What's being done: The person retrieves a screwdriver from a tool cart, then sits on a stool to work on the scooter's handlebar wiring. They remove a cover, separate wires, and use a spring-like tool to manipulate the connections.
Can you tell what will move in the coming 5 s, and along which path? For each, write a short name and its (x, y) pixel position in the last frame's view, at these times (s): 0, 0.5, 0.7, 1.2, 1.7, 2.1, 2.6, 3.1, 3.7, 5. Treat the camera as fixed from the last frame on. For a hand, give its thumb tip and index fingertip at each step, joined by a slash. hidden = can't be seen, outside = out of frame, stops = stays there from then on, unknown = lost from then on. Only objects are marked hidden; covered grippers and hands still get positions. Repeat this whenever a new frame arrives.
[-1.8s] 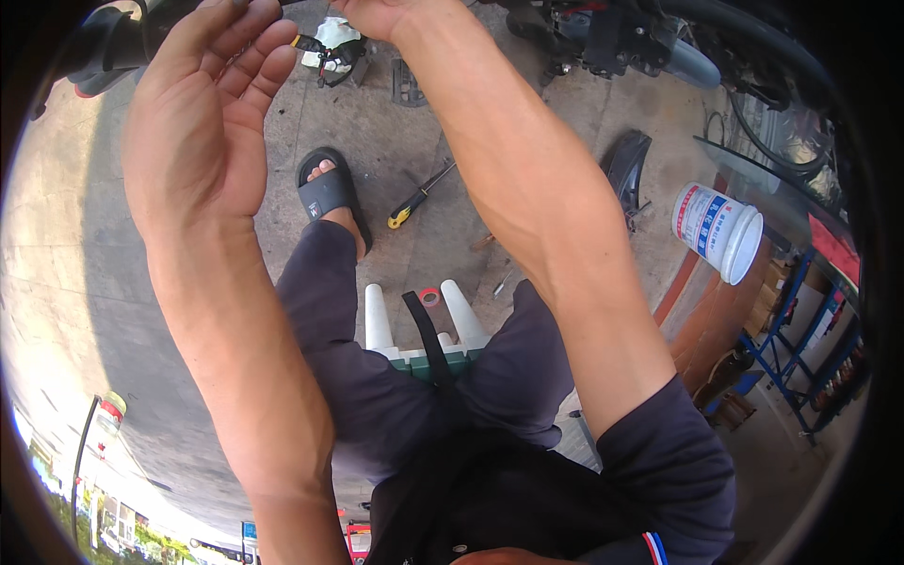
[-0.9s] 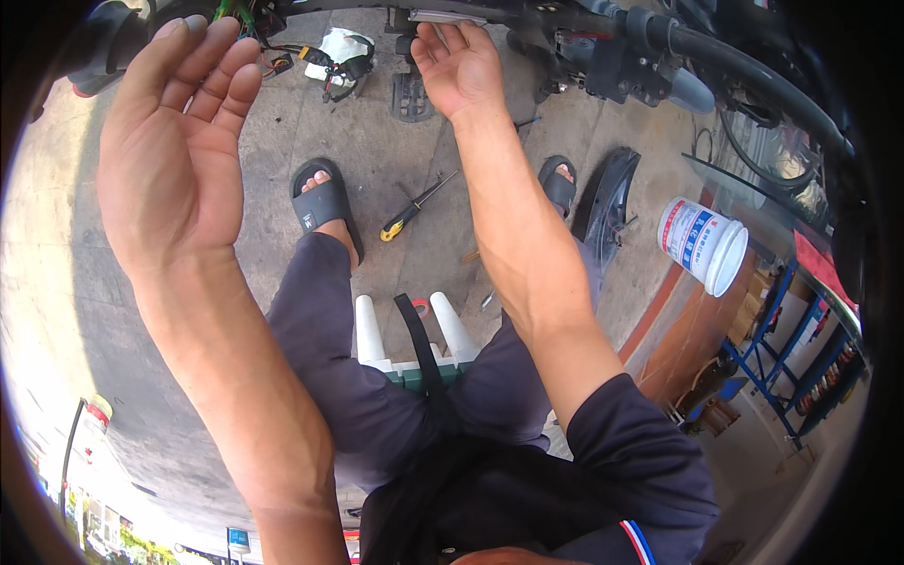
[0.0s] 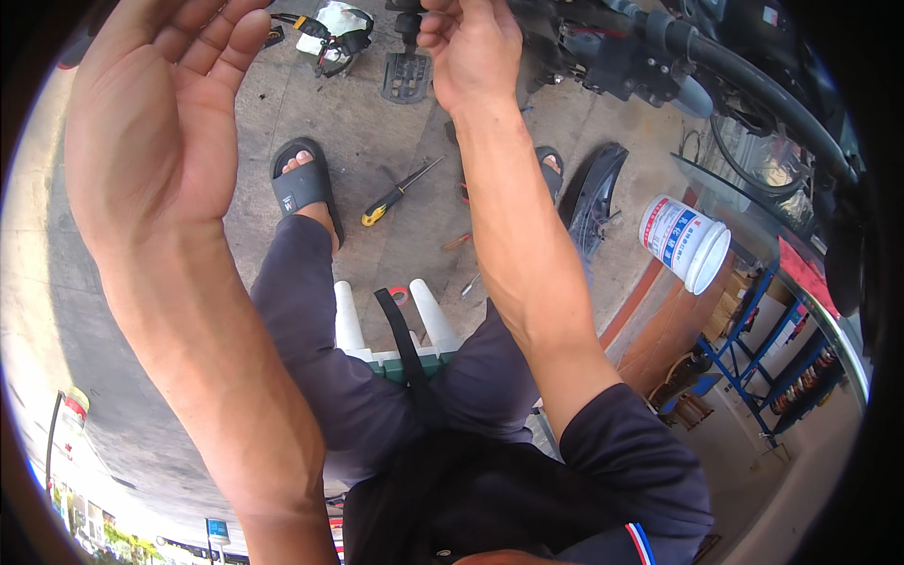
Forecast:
bundle of multicolored wires: outside outside outside outside outside outside outside (236, 2) (239, 18) (232, 10)

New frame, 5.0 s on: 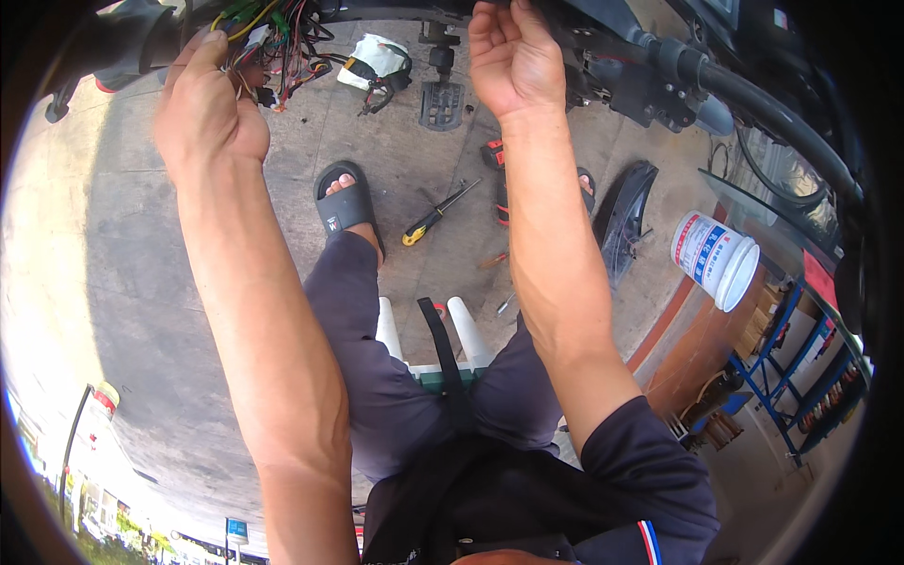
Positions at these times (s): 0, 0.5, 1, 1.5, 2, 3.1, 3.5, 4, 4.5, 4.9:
bundle of multicolored wires: (274, 45) (291, 37) (283, 71) (289, 53) (278, 46) (236, 51) (249, 51) (248, 47) (249, 51) (265, 47)
left hand: (214, 36)/(216, 32) (265, 20)/(253, 20) (243, 25)/(252, 12) (238, 28)/(240, 23) (231, 23)/(233, 22) (194, 42)/(192, 33) (207, 40)/(200, 29) (209, 38)/(195, 33) (212, 39)/(208, 30) (218, 44)/(220, 33)
right hand: (514, 2)/outside outside outside outside outside outside outside outside outside (442, 78)/(422, 71)

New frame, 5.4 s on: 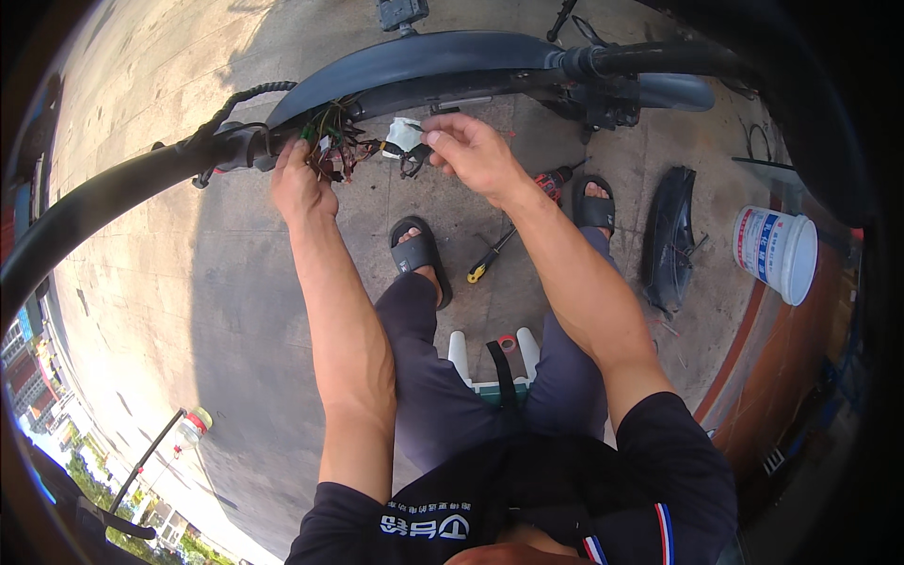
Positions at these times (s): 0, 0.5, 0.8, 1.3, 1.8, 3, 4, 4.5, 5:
left hand: (301, 141)/(300, 131) (320, 128)/(311, 117) (329, 134)/(320, 126) (327, 140)/(317, 126) (330, 157)/(334, 137) (338, 137)/(332, 136) (304, 139)/(309, 136) (307, 145)/(313, 139) (317, 160)/(301, 158)
right hand: (428, 136)/(422, 127) (411, 121)/(407, 113) (383, 109)/(381, 96) (401, 113)/(412, 85) (407, 110)/(416, 99) (396, 135)/(394, 98) (528, 282)/(521, 255) (505, 287)/(496, 260) (505, 285)/(494, 255)

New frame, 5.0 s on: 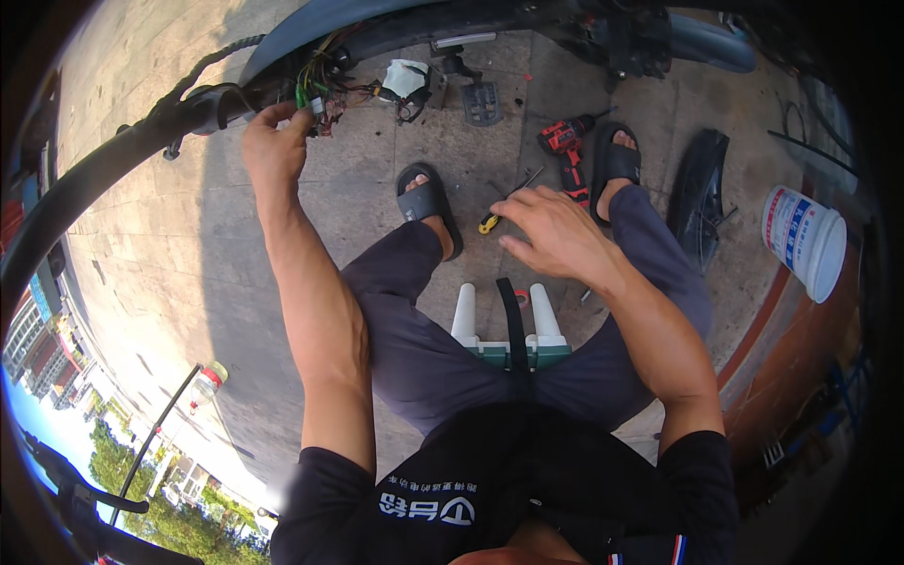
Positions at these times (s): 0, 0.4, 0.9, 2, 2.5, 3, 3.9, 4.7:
bundle of multicolored wires: (319, 93) (310, 89) (307, 90) (314, 95) (311, 95) (310, 95) (380, 101) (380, 101)
left hand: (304, 111)/(289, 109) (280, 100)/(273, 104) (274, 100)/(269, 99) (283, 100)/(285, 85) (280, 95)/(269, 89) (277, 99)/(273, 92) (647, 292)/(659, 258) (653, 280)/(676, 260)
right hand: (511, 242)/(500, 208) (507, 235)/(498, 203) (510, 237)/(501, 203) (506, 241)/(497, 207) (506, 240)/(495, 206) (493, 238)/(486, 208) (655, 145)/(653, 132) (596, 166)/(620, 151)

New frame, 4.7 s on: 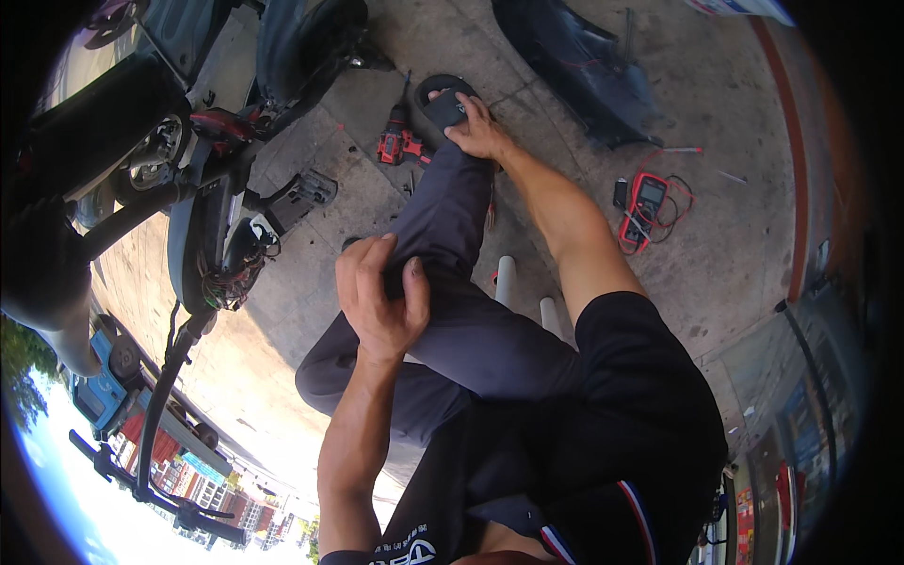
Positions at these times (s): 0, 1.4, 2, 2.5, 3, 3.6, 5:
right hand: (447, 130)/(461, 91) (427, 122)/(456, 90) (431, 119)/(456, 90) (438, 116)/(462, 87) (430, 135)/(449, 96) (439, 120)/(456, 87) (444, 125)/(457, 87)

